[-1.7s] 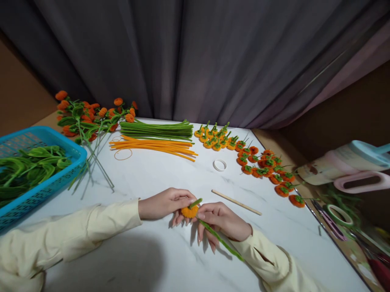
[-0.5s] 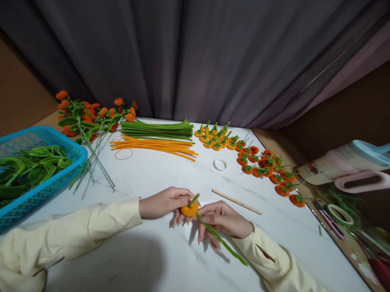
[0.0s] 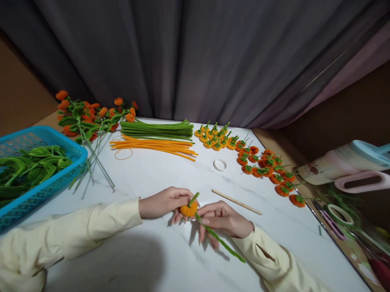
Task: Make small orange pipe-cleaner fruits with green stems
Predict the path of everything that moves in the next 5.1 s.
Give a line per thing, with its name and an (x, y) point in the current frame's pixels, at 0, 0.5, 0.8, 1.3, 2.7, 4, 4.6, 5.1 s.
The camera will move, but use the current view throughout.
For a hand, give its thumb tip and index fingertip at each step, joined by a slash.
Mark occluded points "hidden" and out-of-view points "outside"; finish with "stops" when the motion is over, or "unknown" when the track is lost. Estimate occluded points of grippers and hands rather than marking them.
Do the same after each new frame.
orange pipe-cleaner fruit with green stem: (189, 209) (188, 210) (188, 209) (185, 196) (180, 188) (191, 198) (194, 204) (198, 208)
left hand: (197, 198)/(196, 209) (196, 198)/(195, 211) (196, 199)/(194, 210) (190, 186)/(192, 195) (183, 179)/(187, 185) (192, 195)/(181, 202) (193, 205)/(187, 208) (197, 198)/(195, 209)
right hand: (204, 221)/(192, 218) (205, 227)/(192, 221) (205, 226)/(193, 219) (205, 222)/(195, 227) (208, 219)/(201, 227) (198, 215)/(196, 217) (197, 212)/(193, 205) (199, 208)/(194, 206)

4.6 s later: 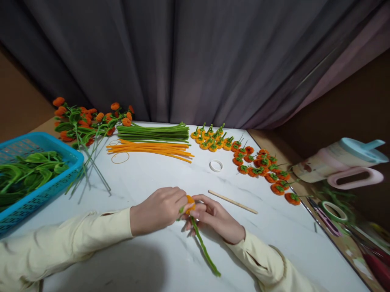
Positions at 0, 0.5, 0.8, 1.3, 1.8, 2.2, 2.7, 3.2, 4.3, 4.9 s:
orange pipe-cleaner fruit with green stem: (190, 205) (193, 208) (191, 210) (191, 209) (193, 211) (194, 214) (197, 209) (198, 208) (200, 201) (192, 197)
left hand: (188, 206)/(183, 209) (192, 199)/(190, 210) (188, 203)/(192, 206) (189, 205)/(176, 218) (184, 209)/(183, 213) (181, 212)/(186, 217) (188, 207)/(188, 216) (185, 207)/(184, 213) (191, 191)/(191, 180) (195, 196)/(195, 203)
right hand: (191, 212)/(188, 206) (194, 208)/(190, 207) (191, 207)/(188, 209) (191, 209)/(188, 210) (194, 211)/(191, 211) (195, 214)/(192, 213) (198, 209)/(195, 206) (200, 207)/(195, 202) (202, 201)/(199, 196) (208, 199)/(207, 195)

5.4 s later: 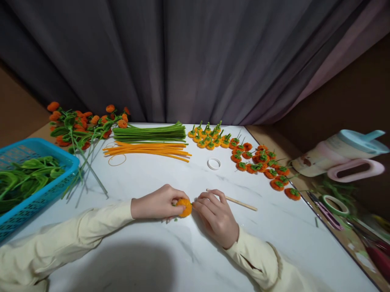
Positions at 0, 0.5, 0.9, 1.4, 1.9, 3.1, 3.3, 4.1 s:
left hand: (181, 209)/(188, 211) (183, 208)/(191, 215) (185, 208)/(196, 211) (188, 204)/(196, 198) (193, 205)/(191, 205) (192, 214)/(188, 217) (191, 203)/(187, 208) (184, 195)/(177, 204)
right hand: (202, 206)/(192, 207) (201, 206)/(192, 208) (199, 209)/(190, 204) (201, 207)/(191, 204) (200, 206)/(191, 202) (198, 211)/(190, 213) (202, 205)/(193, 206) (198, 204)/(189, 198)

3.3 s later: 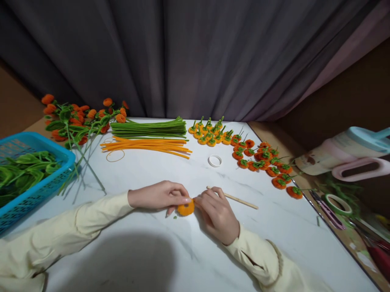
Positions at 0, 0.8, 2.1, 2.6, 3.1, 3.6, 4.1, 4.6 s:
orange pipe-cleaner fruit with green stem: (186, 208) (190, 203) (194, 212) (188, 206) (188, 210) (187, 210) (187, 217) (188, 210)
left hand: (191, 201)/(187, 206) (184, 193)/(177, 202) (182, 202)/(179, 208) (182, 198)/(175, 206) (181, 201)/(174, 210) (193, 215)/(187, 212) (191, 208)/(187, 217) (184, 218)/(188, 210)
right hand: (202, 203)/(193, 204) (198, 203)/(189, 196) (190, 210)/(189, 208) (200, 206)/(189, 205) (202, 210)/(192, 207) (199, 210)/(193, 206) (201, 218)/(195, 212) (202, 212)/(197, 210)

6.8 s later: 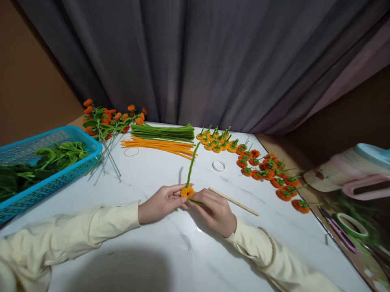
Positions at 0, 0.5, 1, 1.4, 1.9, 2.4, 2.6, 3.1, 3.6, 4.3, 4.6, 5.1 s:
orange pipe-cleaner fruit with green stem: (188, 193) (188, 199) (189, 200) (190, 197) (188, 194) (188, 193) (188, 198) (191, 196) (192, 197) stops
left hand: (191, 200)/(195, 187) (194, 203)/(200, 199) (192, 204)/(200, 202) (192, 204)/(197, 200) (188, 200)/(195, 194) (188, 198)/(193, 196) (186, 203)/(191, 204) (188, 200)/(196, 189) (194, 201)/(199, 190) (190, 202)/(198, 202) (192, 203)/(200, 205) (196, 197)/(206, 195)
right hand: (194, 203)/(188, 201) (199, 197)/(192, 201) (199, 199)/(192, 204) (198, 201)/(195, 205) (195, 206)/(191, 211) (194, 206)/(193, 211) (202, 201)/(193, 195) (200, 204)/(196, 207) (201, 205)/(198, 209) (202, 204)/(196, 206) (198, 209)/(195, 211) (201, 200)/(195, 203)

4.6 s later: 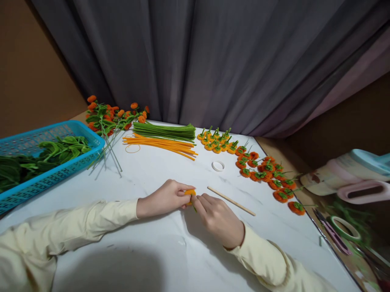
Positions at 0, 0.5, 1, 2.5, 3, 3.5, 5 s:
left hand: (190, 199)/(198, 201) (194, 193)/(205, 192) (197, 186)/(206, 187) (193, 180)/(183, 201) (192, 184)/(182, 202) (191, 185)/(180, 202) (189, 184)/(184, 204)
right hand: (196, 205)/(193, 207) (199, 196)/(193, 199) (199, 190)/(198, 183) (195, 207)/(188, 202) (194, 208)/(185, 206) (192, 205)/(186, 211) (186, 199)/(183, 208)

